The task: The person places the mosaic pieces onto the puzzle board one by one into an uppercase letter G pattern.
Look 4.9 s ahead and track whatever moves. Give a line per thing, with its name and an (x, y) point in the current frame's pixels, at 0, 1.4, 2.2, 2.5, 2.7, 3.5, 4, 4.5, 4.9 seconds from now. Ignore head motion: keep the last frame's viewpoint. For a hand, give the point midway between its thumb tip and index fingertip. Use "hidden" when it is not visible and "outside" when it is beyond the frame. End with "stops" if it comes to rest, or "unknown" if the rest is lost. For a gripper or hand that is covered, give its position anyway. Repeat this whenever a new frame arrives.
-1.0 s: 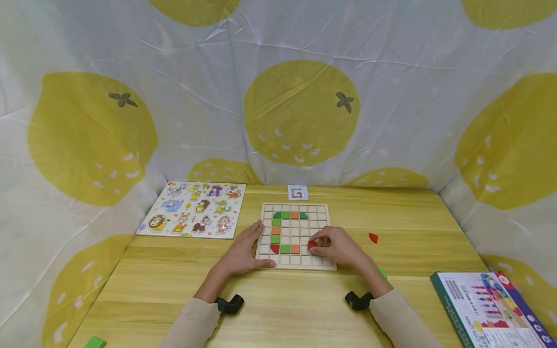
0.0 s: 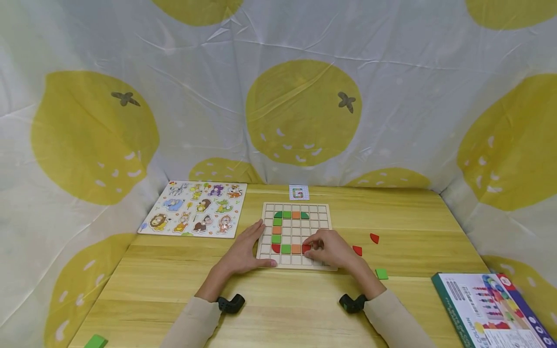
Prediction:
green square mosaic piece: (381, 274) (381, 274) (380, 273) (374, 265) (375, 262) (373, 260) (368, 253) (353, 240) (332, 236)
right hand: (299, 252) (345, 252) (369, 263) (365, 259) (367, 263) (368, 263) (364, 255) (348, 243) (328, 240)

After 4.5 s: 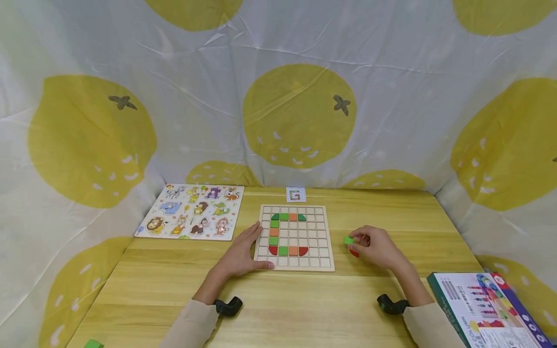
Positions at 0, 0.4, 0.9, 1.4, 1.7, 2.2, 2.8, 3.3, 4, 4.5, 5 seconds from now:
green square mosaic piece: (349, 241) (329, 237) (311, 239) (304, 241) stops
right hand: (345, 244) (325, 241) (306, 242) (298, 245) (298, 245) (298, 243) (313, 238) (336, 240) (352, 251) (342, 248) (342, 250)

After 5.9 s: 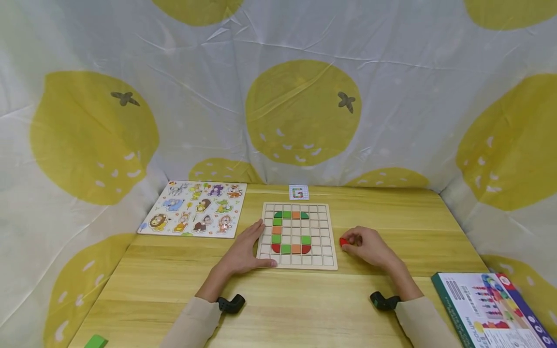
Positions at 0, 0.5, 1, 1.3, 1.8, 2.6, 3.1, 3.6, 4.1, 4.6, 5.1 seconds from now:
red quarter-circle mosaic piece: (344, 242) (330, 232) (316, 231) (308, 230) stops
right hand: (337, 245) (323, 236) (309, 235) (301, 234) (298, 233) (301, 231) (320, 230) (346, 231) (365, 232) (371, 236) (364, 235)

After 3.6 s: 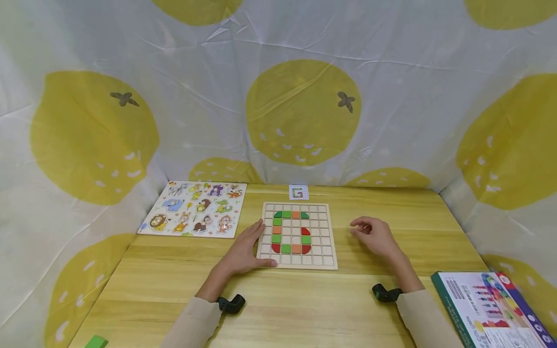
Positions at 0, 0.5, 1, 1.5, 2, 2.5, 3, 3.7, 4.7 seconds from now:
red quarter-circle mosaic piece: (374, 237) (373, 237) (373, 236) (368, 234) (367, 232) (356, 227) (332, 223) (304, 227) hidden
right hand: (346, 230) (365, 232) (371, 236) (364, 234) (364, 234) (352, 230) (329, 226) (300, 230) unknown

